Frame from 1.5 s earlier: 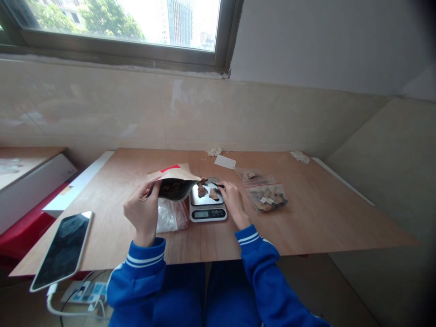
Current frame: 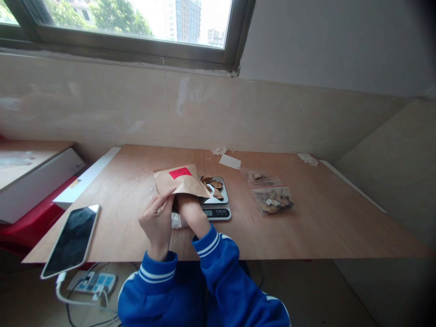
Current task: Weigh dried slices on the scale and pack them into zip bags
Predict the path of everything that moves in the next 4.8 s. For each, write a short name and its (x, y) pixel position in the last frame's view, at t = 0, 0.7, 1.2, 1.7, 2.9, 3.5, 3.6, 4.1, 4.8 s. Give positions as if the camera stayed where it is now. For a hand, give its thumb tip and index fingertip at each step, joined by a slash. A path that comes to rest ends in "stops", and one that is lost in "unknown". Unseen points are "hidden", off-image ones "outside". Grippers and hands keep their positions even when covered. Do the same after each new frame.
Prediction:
left hand: (172, 195)/(174, 188) (174, 192)/(175, 185) (175, 193)/(176, 186) (172, 184)/(174, 179) (167, 176)/(167, 171) (166, 177)/(166, 172) (166, 177)/(166, 172) (166, 178)/(167, 174) (173, 194)/(175, 187)
right hand: (168, 188)/(162, 183) (185, 200)/(176, 197) (184, 203)/(177, 198) (191, 203)/(183, 197) (226, 192)/(228, 189) (204, 198)/(204, 194) (204, 197)/(203, 195) (215, 191)/(206, 190) (170, 189)/(166, 182)

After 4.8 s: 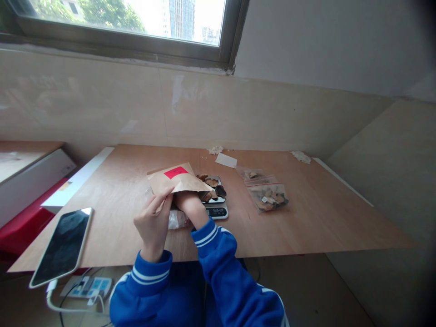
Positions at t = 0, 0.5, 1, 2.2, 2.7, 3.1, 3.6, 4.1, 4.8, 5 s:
brown paper pouch with red label: (177, 181) (175, 181) (175, 182) (175, 179) (168, 174) (165, 158) (165, 154) stops
clear zip bag with red seal: hidden hidden hidden hidden hidden hidden (169, 204) (168, 204) (185, 191) (176, 191)
bunch of brown dried slices: (210, 187) (210, 187) (210, 187) (201, 190) (206, 187) stops
left hand: (169, 194)/(171, 187) (165, 194)/(166, 187) (163, 191)/(163, 184) (158, 176)/(158, 172) (151, 168)/(147, 162) (140, 151)/(134, 147) (181, 201)/(175, 203) (178, 201)/(178, 207) (163, 196)/(167, 207) (168, 186)/(170, 194)
right hand: (166, 189)/(162, 183) (167, 193)/(163, 180) (181, 209)/(167, 196) (202, 183)/(201, 184) (228, 188)/(224, 188) (238, 202)/(234, 203) (237, 204)/(233, 203) (236, 204)/(232, 204) (206, 191)/(205, 195) (218, 192)/(217, 188)

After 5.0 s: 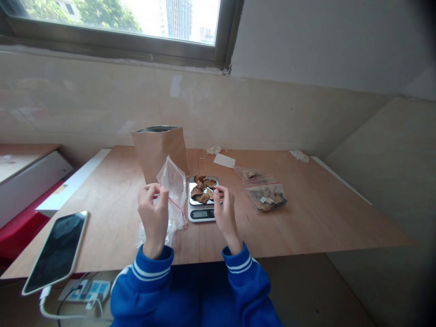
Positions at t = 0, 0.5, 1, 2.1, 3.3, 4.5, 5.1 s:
bunch of brown dried slices: (203, 189) (203, 189) (203, 189) (203, 189) (201, 188) (200, 184) (184, 183)
dark dried slice: (217, 193) (216, 194) (224, 198) (230, 196) (180, 197) stops
left hand: (164, 188)/(166, 196) (172, 186)/(178, 187) (170, 190)/(176, 191) (171, 192)/(178, 193) (167, 193)/(171, 184) (169, 193)/(173, 185) (169, 193)/(175, 186)
right hand: (215, 193)/(214, 189) (211, 198)/(212, 192) (216, 197)/(219, 196) (221, 193)/(229, 195) (199, 194)/(193, 191) (197, 184)/(197, 180) (184, 184)/(184, 180)

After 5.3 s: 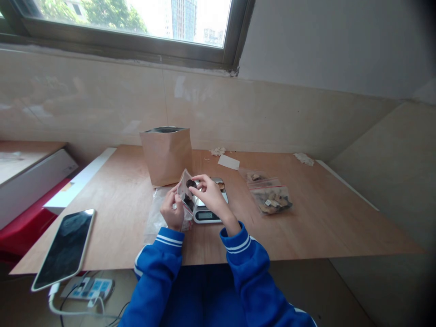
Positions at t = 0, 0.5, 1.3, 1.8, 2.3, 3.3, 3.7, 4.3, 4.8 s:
clear zip bag with red seal: (185, 197) (184, 196) (185, 194) (185, 196) (183, 197) (201, 200) (212, 210) (214, 216) (215, 220)
bunch of brown dried slices: (191, 187) (184, 192) (185, 192) (185, 193) (183, 193) (199, 204) (212, 214) (213, 219) (215, 223)
left hand: (176, 195)/(183, 188) (174, 195)/(179, 184) (175, 195)/(179, 185) (174, 194)/(178, 185) (172, 193)/(175, 183) (179, 196)/(175, 188) (198, 200)/(200, 201) (195, 202)/(194, 203) (196, 204)/(193, 207)
right hand: (190, 188)/(191, 180) (201, 184)/(203, 172) (190, 179)/(189, 175) (184, 176)/(180, 172) (185, 154)/(178, 161) (214, 194)/(205, 193) (235, 197)/(224, 196) (239, 203)/(233, 205) (239, 205)/(235, 206)

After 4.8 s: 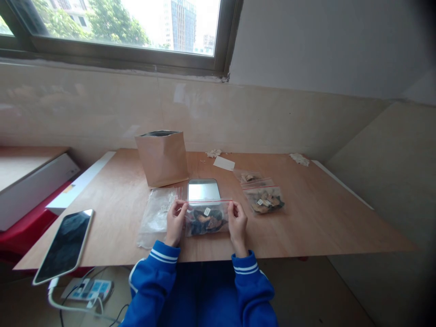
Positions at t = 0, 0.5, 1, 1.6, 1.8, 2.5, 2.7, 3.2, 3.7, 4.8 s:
clear zip bag with red seal: (207, 218) (207, 219) (206, 209) (207, 212) stops
bunch of brown dried slices: (207, 222) (207, 222) (206, 212) (207, 215) stops
left hand: (188, 203)/(186, 207) (186, 206)/(186, 207) (187, 196)/(187, 198) (190, 202)/(190, 201) (187, 200)/(187, 202) (193, 202)/(192, 200) stops
right hand: (231, 204)/(228, 205) (229, 204)/(226, 207) (225, 195)/(221, 199) (228, 201)/(225, 202) (231, 201)/(228, 202) (227, 200)/(225, 202) (227, 200)/(224, 201) (230, 200)/(225, 201) (230, 198)/(224, 202) (225, 200)/(222, 202)

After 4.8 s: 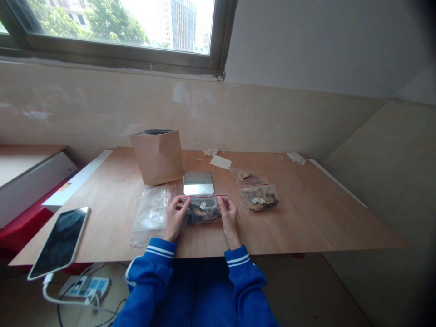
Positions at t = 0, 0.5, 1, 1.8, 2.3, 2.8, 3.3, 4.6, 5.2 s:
clear zip bag with red seal: (203, 210) (202, 211) (201, 212) (200, 215) (201, 213) (197, 214) (198, 214) (254, 212) (258, 214)
bunch of brown dried slices: (203, 213) (202, 215) (201, 215) (201, 217) (201, 217) (196, 218) (198, 217) (256, 217) (252, 217)
left hand: (190, 200)/(190, 199) (192, 202)/(191, 201) (193, 203)/(193, 202) (197, 205)/(197, 206) (196, 204)/(196, 204) (194, 203)/(194, 205) (192, 202)/(191, 205) (186, 204)/(190, 220) (180, 174)/(181, 166)
right hand: (219, 198)/(217, 200) (217, 200)/(215, 201) (211, 202)/(210, 201) (206, 206)/(206, 206) (212, 199)/(217, 189) (201, 199)/(196, 205) (199, 201)/(201, 206) (274, 189)/(271, 198) (261, 204)/(261, 196)

